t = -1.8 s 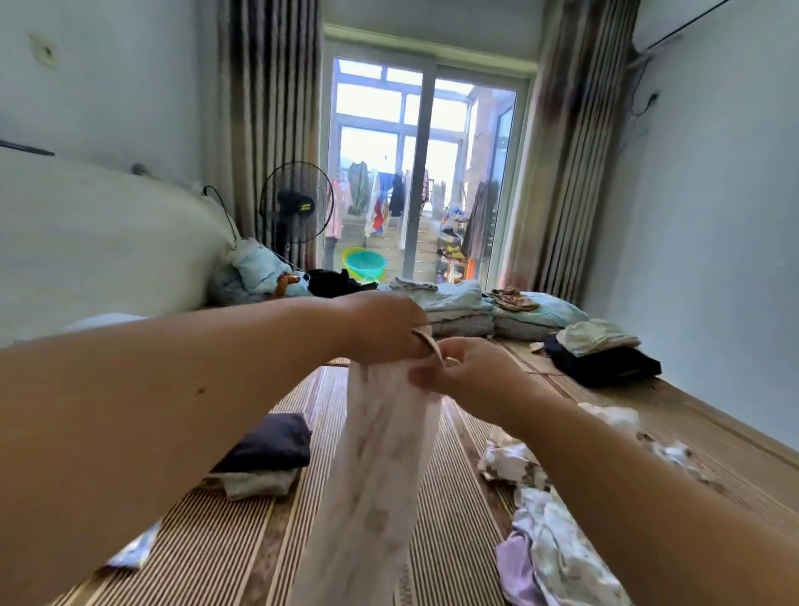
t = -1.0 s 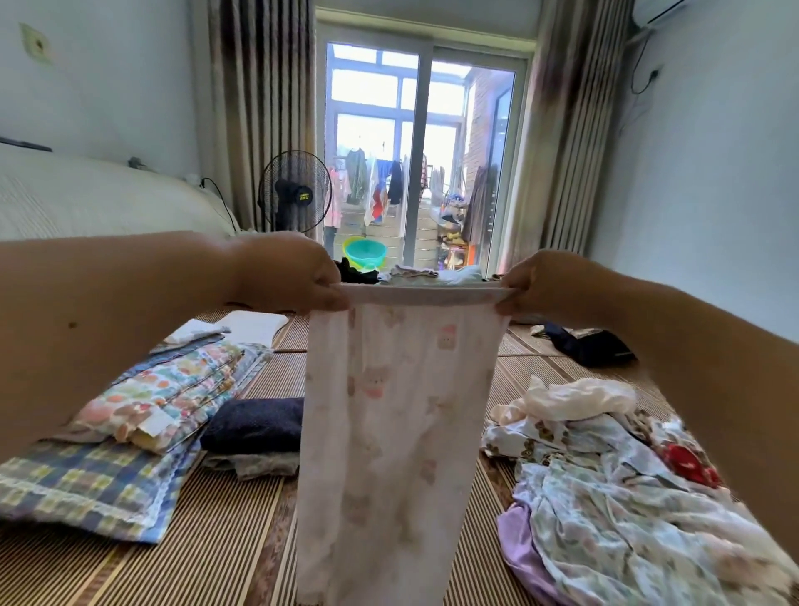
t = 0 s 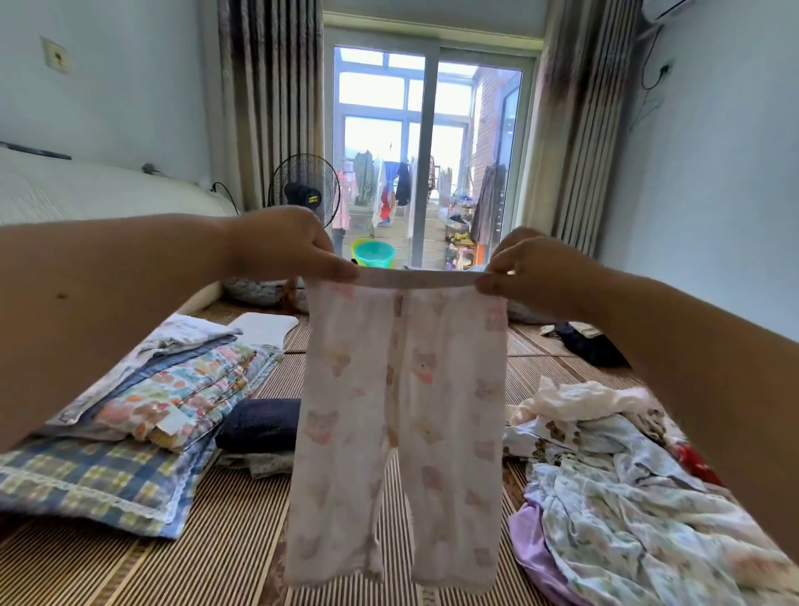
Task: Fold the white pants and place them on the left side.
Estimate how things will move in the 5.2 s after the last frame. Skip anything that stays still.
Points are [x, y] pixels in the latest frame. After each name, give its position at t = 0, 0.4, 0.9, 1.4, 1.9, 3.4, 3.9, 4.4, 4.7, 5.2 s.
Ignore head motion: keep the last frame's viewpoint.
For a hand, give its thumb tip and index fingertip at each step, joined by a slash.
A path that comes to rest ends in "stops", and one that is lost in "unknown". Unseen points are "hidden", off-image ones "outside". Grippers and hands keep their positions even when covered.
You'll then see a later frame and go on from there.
white pants with bear print: [399, 419] [400, 401] [401, 435] [422, 415] [383, 414] [417, 483] [419, 546] [416, 531] [418, 536] [416, 527]
left hand: [358, 271]/[313, 286] [353, 252]/[352, 235] [418, 271]/[414, 291] [422, 277]/[411, 252] [417, 283]/[429, 277] [392, 487]/[384, 483] [398, 556]/[394, 554] [375, 605]/[399, 545] [370, 575]/[356, 597] [392, 508]/[354, 486]
right hand: [470, 279]/[478, 287] [482, 258]/[487, 255] [408, 264]/[423, 287] [433, 277]/[421, 247] [439, 312]/[431, 287] [446, 477]/[430, 475] [446, 543]/[429, 531] outside/[427, 572] [463, 575]/[472, 595] [441, 509]/[464, 511]

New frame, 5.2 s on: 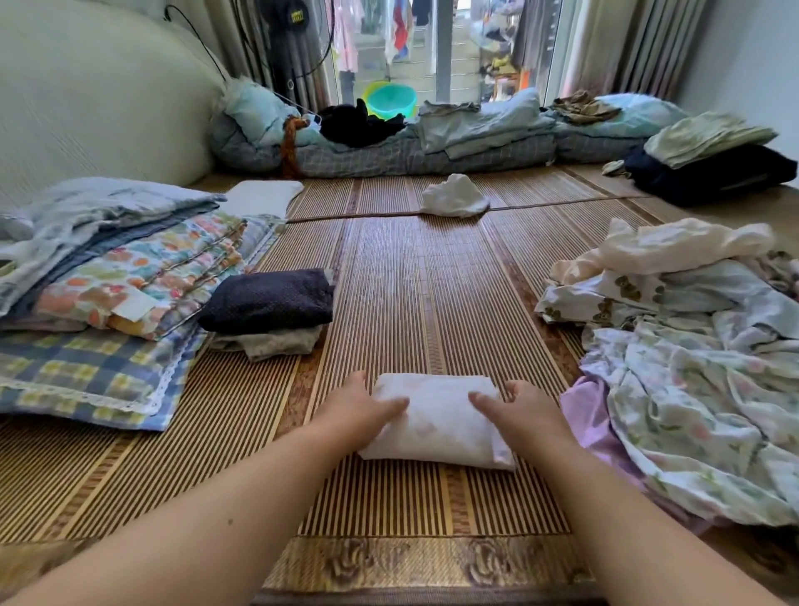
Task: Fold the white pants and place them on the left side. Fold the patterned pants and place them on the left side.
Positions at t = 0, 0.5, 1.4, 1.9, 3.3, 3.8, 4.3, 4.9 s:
white pants with bear print: [436, 420] [429, 424] [276, 287] [266, 288] stops
tulip-patterned pants: [705, 419] [705, 419] [705, 419] [705, 419] outside [530, 52] [58, 410] hidden
left hand: [408, 392]/[363, 367] [395, 417]/[401, 373] [251, 280]/[247, 266] [458, 339]/[448, 286] [651, 162]/[680, 168] outside [242, 7]/[243, 19] outside
right hand: [471, 390]/[501, 389] [447, 399]/[441, 357] [297, 282]/[304, 276] [450, 339]/[457, 278] [760, 351]/[734, 335] [585, 198]/[573, 199] [285, 162]/[284, 174] [456, 69]/outside

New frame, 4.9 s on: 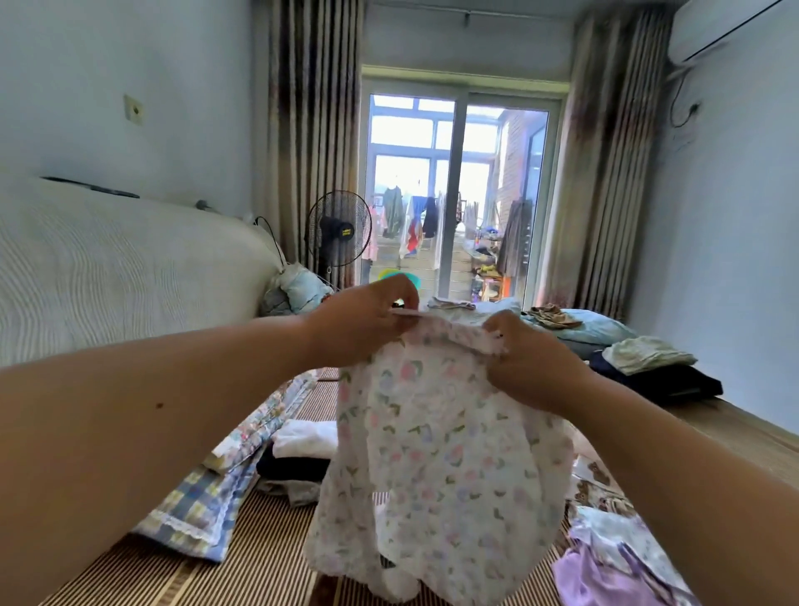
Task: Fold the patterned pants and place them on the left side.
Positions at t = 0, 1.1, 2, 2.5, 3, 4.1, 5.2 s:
tulip-patterned pants: [443, 462] [534, 438] [481, 313] [496, 311] [493, 349] [458, 267] [442, 552]
left hand: [416, 314]/[411, 308] [497, 349]/[473, 370] [438, 199]/[442, 202] [484, 213]/[503, 199] [502, 244]/[477, 252] [465, 192]/[470, 193] [416, 492]/[416, 477]
right hand: [492, 362]/[479, 333] [583, 268]/[574, 284] [533, 187]/[523, 206] [515, 195]/[500, 196] [511, 221]/[501, 212] [497, 199]/[503, 196] [481, 512]/[483, 486]

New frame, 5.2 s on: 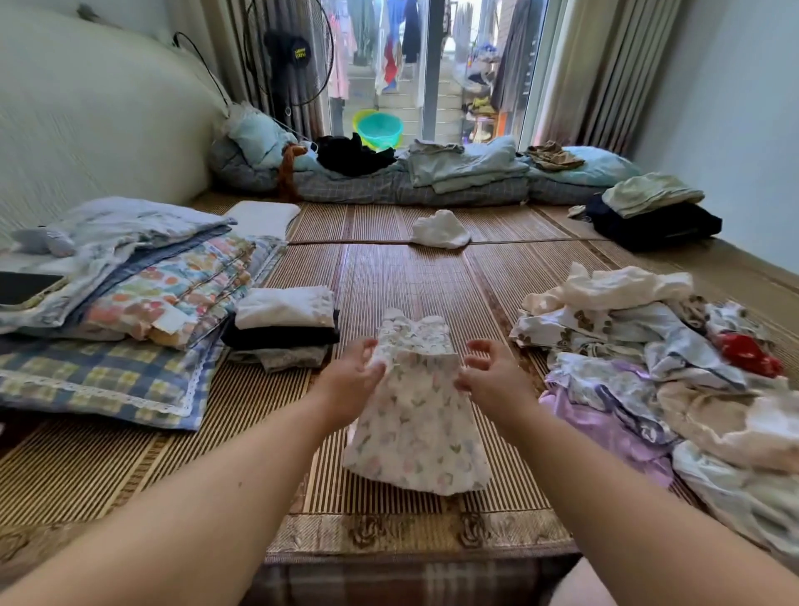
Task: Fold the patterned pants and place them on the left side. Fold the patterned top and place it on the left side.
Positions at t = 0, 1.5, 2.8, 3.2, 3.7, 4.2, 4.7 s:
tulip-patterned pants: [416, 412] [407, 420] [291, 323] [277, 306] stops
floral top with purple trim: [605, 390] [605, 390] [605, 390] [605, 390] [605, 390] [593, 386] [603, 347]
left hand: [387, 360]/[388, 343] [378, 395]/[350, 385] [277, 302]/[261, 276] [335, 297]/[324, 261] [582, 433]/[582, 378] [613, 398]/[593, 377] [568, 302]/[580, 307]
right hand: [457, 373]/[461, 347] [417, 402]/[441, 375] [293, 316]/[308, 286] [330, 306]/[345, 255] [582, 438]/[591, 372] [624, 413]/[625, 389] [706, 325]/[686, 326]

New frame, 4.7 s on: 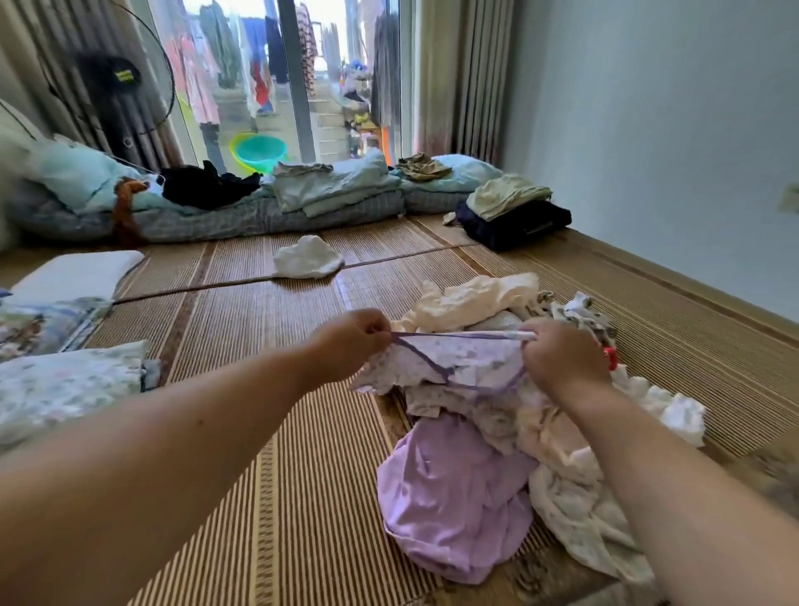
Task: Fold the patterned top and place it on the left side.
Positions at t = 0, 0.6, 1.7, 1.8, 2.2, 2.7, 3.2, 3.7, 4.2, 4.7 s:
floral top with purple trim: [452, 375] [343, 332] [169, 419] [173, 411] [176, 418] [182, 421] [134, 427] [242, 383] [215, 304] [210, 440]
left hand: [387, 341]/[394, 349] outside outside outside outside outside outside outside/[30, 161] [118, 142]/[108, 152] [137, 486]/[106, 489]
right hand: [529, 342]/[514, 344] outside outside/[99, 121] unknown

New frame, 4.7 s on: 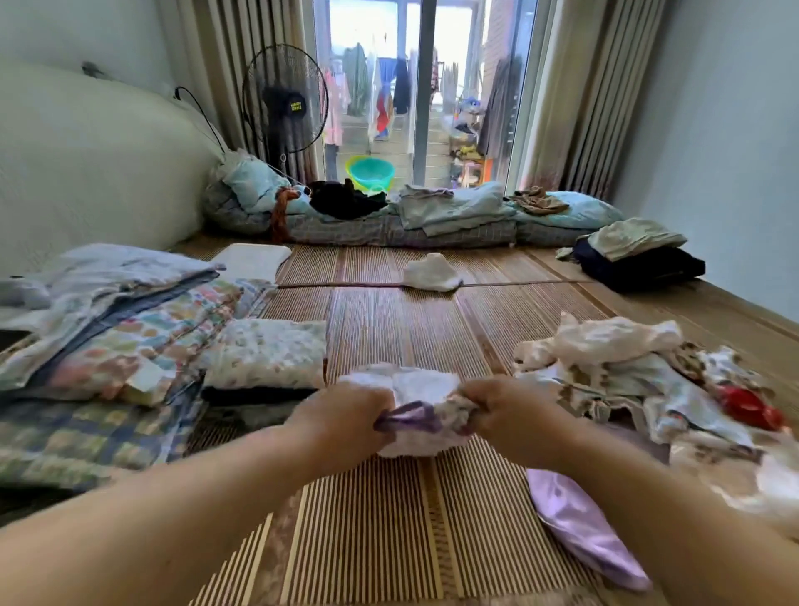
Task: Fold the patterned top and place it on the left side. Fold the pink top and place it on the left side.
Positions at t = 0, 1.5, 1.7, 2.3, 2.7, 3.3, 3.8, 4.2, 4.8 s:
floral top with purple trim: [409, 410] [387, 545] [392, 521] [385, 510] [396, 508] [292, 351] [275, 350] [269, 353] [264, 344]
left hand: [398, 427]/[383, 423] [357, 562]/[343, 579] [358, 487]/[357, 497] [346, 498]/[301, 490] [349, 502]/[349, 505] [247, 352]/[242, 325] [243, 350]/[215, 326] [256, 365]/[264, 333] [396, 378]/[403, 318]
right hand: [465, 419]/[459, 426] [457, 561]/[446, 570] [433, 467]/[431, 465] [407, 485]/[455, 471] [420, 491]/[428, 493] [324, 328]/[322, 328] [296, 338]/[310, 323] [270, 365]/[277, 325] [401, 379]/[407, 316]

